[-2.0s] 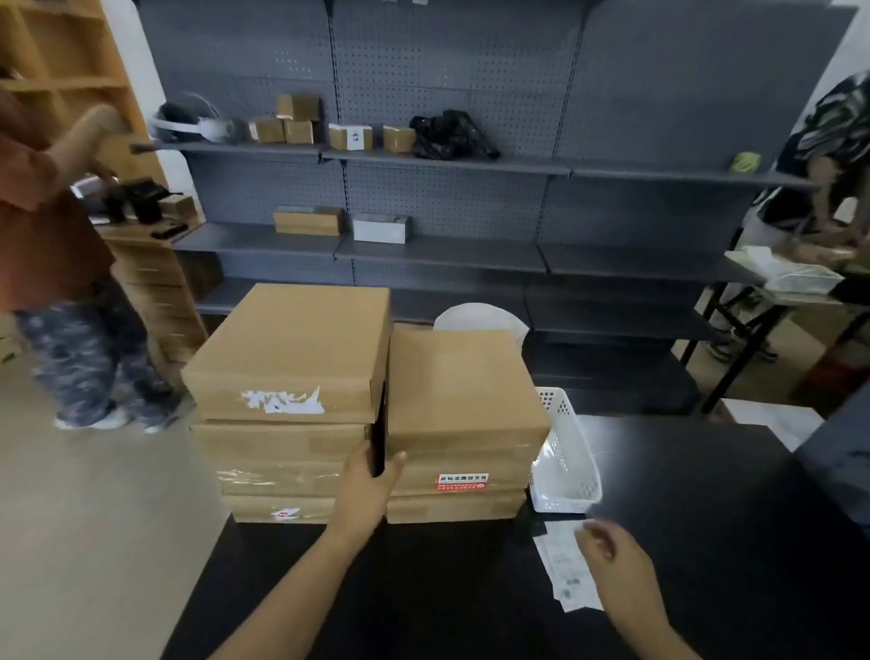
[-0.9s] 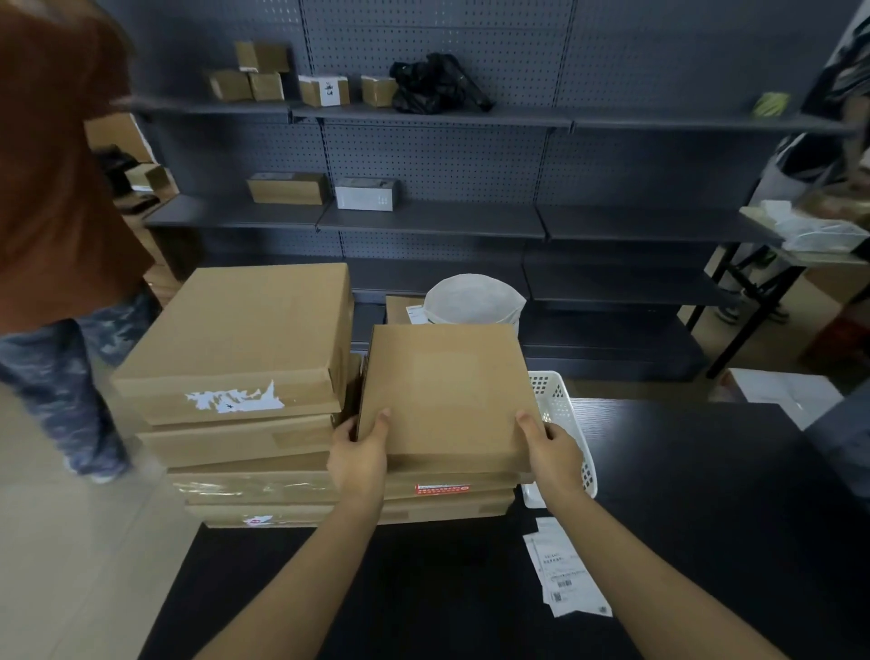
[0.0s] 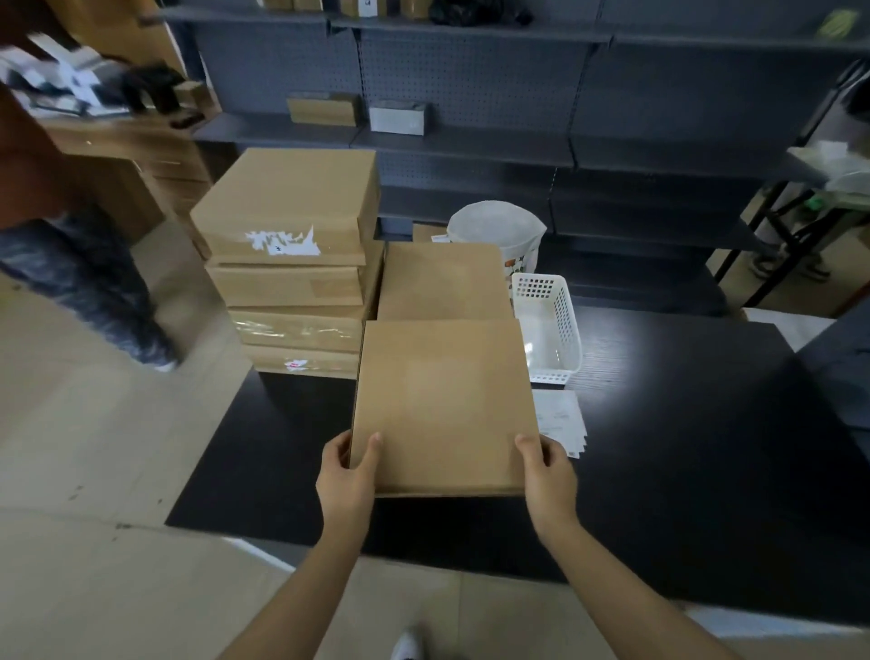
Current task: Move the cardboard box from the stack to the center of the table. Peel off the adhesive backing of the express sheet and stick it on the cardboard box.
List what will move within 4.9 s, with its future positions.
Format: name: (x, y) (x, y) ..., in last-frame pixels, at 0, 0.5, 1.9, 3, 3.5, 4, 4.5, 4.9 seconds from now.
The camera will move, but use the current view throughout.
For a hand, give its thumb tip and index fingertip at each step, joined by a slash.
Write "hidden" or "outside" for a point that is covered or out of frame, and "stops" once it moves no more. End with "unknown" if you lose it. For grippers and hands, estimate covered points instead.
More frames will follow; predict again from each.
plain cardboard box: (444, 404) (439, 441) stops
white express label: (559, 419) (559, 419) (559, 419) (559, 419) (563, 423) (559, 414) (560, 405) (540, 371)
left hand: (378, 434)/(352, 429) (382, 463)/(361, 458) (531, 383)/(527, 370) (542, 393)/(538, 389) (554, 430)/(554, 410) (541, 383)/(549, 379) (535, 379)/(548, 371) (509, 413)/(531, 379)
right hand: (521, 435)/(523, 436) (502, 474)/(511, 477) (580, 426)/(571, 411) (580, 430)/(570, 414) (575, 418)/(576, 413) (580, 446)/(558, 417) (582, 384)/(573, 387) (563, 364)/(555, 359)

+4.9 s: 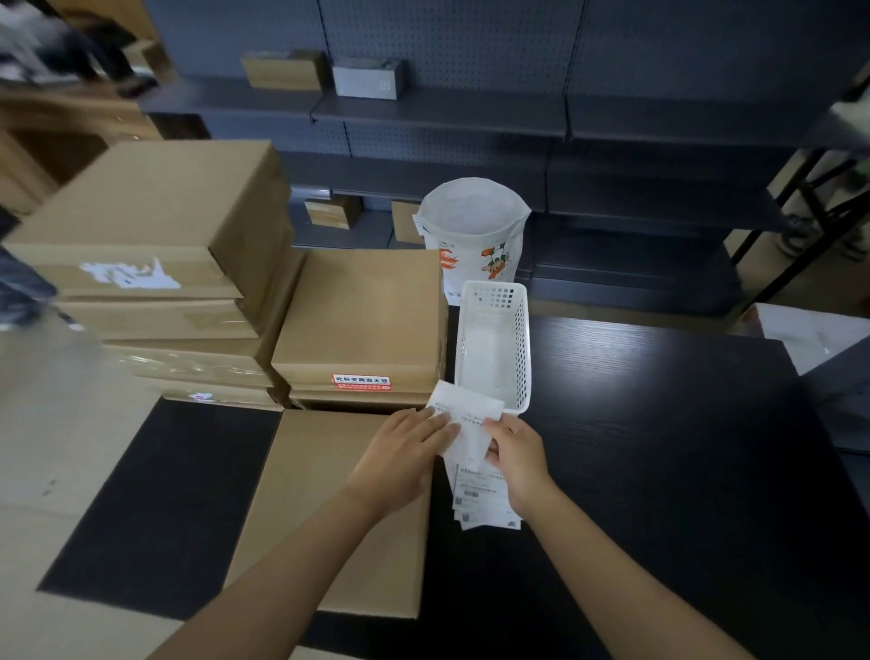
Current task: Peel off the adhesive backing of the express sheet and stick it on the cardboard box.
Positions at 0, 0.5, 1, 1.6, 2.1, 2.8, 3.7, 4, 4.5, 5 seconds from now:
white express label: (465, 422) (345, 443) (335, 441) (324, 472) (339, 472) (329, 443) (355, 440) (338, 474) (343, 481) (338, 444)
left hand: (419, 479)/(449, 436) (361, 416)/(364, 430) (340, 429)/(351, 434) (344, 446)/(351, 450) (345, 455)/(351, 461) (348, 459)/(354, 461) (349, 483)/(358, 476) (349, 500)/(362, 481) (334, 514)/(349, 510) (346, 474)/(356, 449)
right hand: (487, 421)/(477, 415) (355, 446)/(351, 415) (334, 458)/(340, 421) (347, 465)/(344, 463) (362, 466)/(355, 462) (352, 463)/(352, 458) (384, 432)/(380, 431) (385, 450)/(381, 455) (373, 475)/(369, 478) (352, 456)/(348, 459)

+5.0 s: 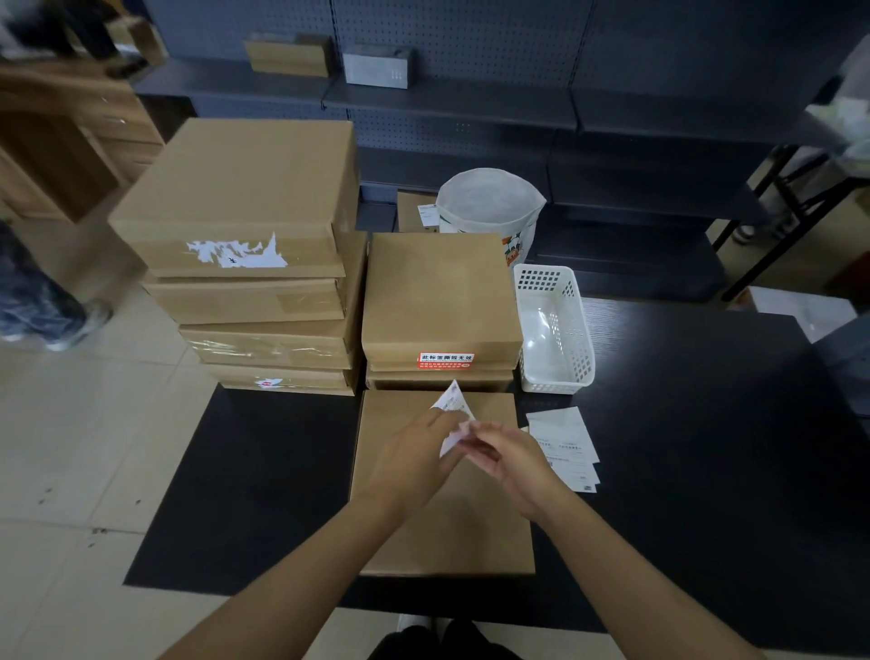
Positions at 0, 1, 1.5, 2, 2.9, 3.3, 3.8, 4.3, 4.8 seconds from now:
white express label: (453, 415) (457, 417) (449, 440) (465, 419) (529, 325) (515, 322) (525, 322) (473, 414) (448, 455)
white label backing paper: hidden hidden hidden (476, 424) (548, 371) (542, 343) stops
left hand: (468, 443)/(471, 419) (457, 439)/(467, 431) (460, 441)/(462, 432) (435, 416)/(440, 419) (512, 312)/(516, 314) (510, 302)/(518, 304) (542, 340)/(550, 343) (477, 431)/(469, 413) (419, 446)/(414, 457)
right hand: (471, 426)/(460, 430) (468, 430)/(454, 438) (464, 432)/(456, 441) (490, 428)/(479, 429) (567, 366)/(560, 366) (541, 341)/(568, 332) (563, 324)/(549, 343) (483, 407)/(474, 394) (460, 442)/(466, 447)

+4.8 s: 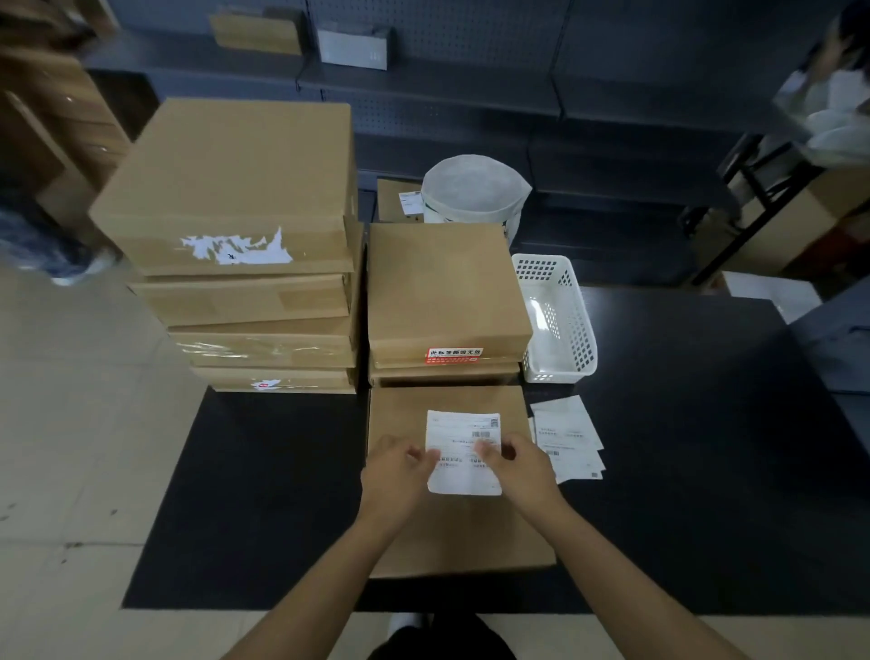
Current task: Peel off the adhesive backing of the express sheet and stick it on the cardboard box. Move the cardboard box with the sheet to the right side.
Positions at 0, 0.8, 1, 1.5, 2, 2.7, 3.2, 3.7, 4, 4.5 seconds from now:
white express label: (464, 452) (451, 465) (445, 462) (446, 465) (451, 461) (452, 462) (452, 462) (452, 462) (452, 462) (445, 467)
left hand: (438, 445)/(432, 456) (427, 477)/(402, 449) (451, 475)/(442, 441) (417, 469)/(413, 433) (442, 500)/(437, 456) (447, 528)/(436, 482) (441, 522)/(413, 480) (442, 528)/(415, 485) (441, 516)/(418, 468) (408, 469)/(360, 463)
right hand: (479, 439)/(483, 444) (472, 449)/(498, 435) (451, 461)/(453, 418) (467, 472)/(477, 433) (451, 489)/(456, 454) (456, 514)/(458, 471) (456, 517)/(487, 474) (458, 522)/(490, 481) (477, 524)/(498, 463) (519, 501)/(535, 474)

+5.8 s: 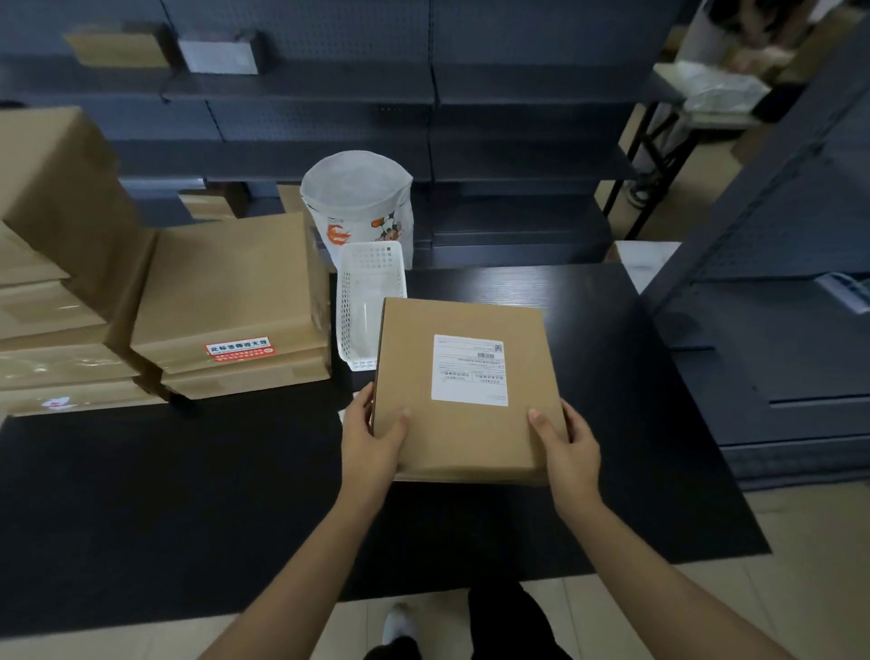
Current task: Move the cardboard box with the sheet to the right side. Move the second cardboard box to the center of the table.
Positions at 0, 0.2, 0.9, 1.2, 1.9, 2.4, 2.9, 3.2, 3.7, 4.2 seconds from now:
plain cardboard box: (469, 388) (507, 356) (496, 288) stops
white express label: (469, 370) (507, 341) (494, 277) stops
white express label: (380, 422) (380, 422) (380, 422) (380, 422) (380, 422) (380, 422) (383, 437) (385, 439) (372, 439) (372, 439)
left hand: (407, 411)/(373, 383) (456, 372)/(427, 350) (460, 297)/(430, 288) (457, 299)/(429, 290) (473, 323)/(469, 298) (385, 432)/(372, 405) (372, 459)/(372, 436) (373, 456)/(371, 437) (242, 372)/(226, 351) (152, 315)/(128, 312)
right hand: (534, 411)/(554, 397) (571, 373)/(587, 365) (544, 290)/(555, 283) (540, 292)/(551, 283) (544, 298)/(555, 288) (442, 426)/(431, 422) (411, 454)/(413, 450) (411, 453)/(412, 453) (361, 355)/(359, 359) (289, 285)/(308, 288)

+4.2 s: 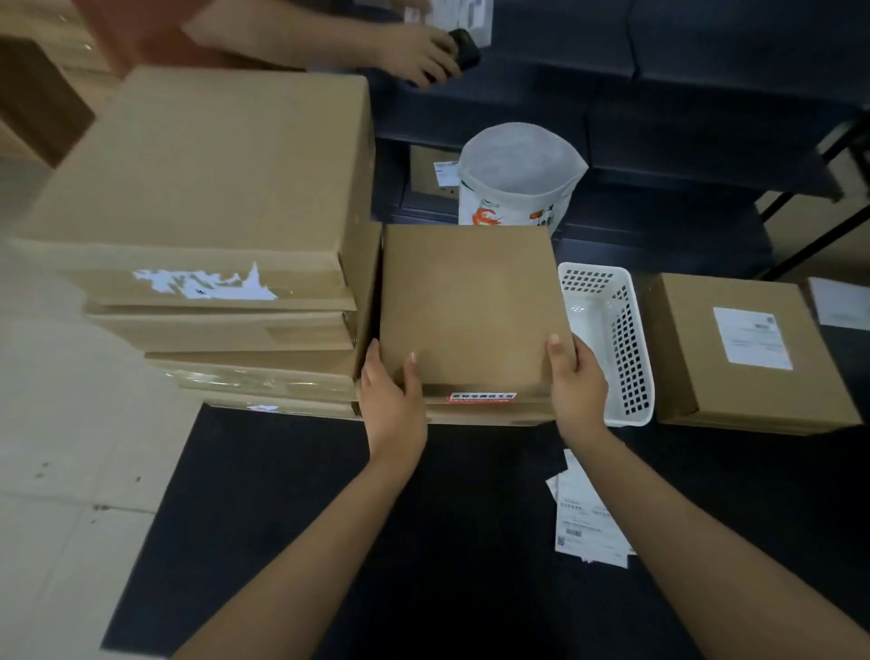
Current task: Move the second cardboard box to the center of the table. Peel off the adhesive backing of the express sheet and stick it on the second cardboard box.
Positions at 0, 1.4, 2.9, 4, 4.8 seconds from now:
cardboard box with red sticker: (470, 313) (435, 550) (426, 557) stops
white express label: (587, 517) (587, 517) (587, 517) (613, 523) (569, 506)
left hand: (411, 354)/(371, 338) (349, 626)/(321, 605) (623, 576)/(607, 531) (618, 567)/(606, 524) (546, 536)/(545, 492)
right hand: (556, 334)/(558, 333) (518, 631)/(538, 598) (692, 587)/(675, 561) (654, 546)/(637, 538) (609, 547)/(597, 536)

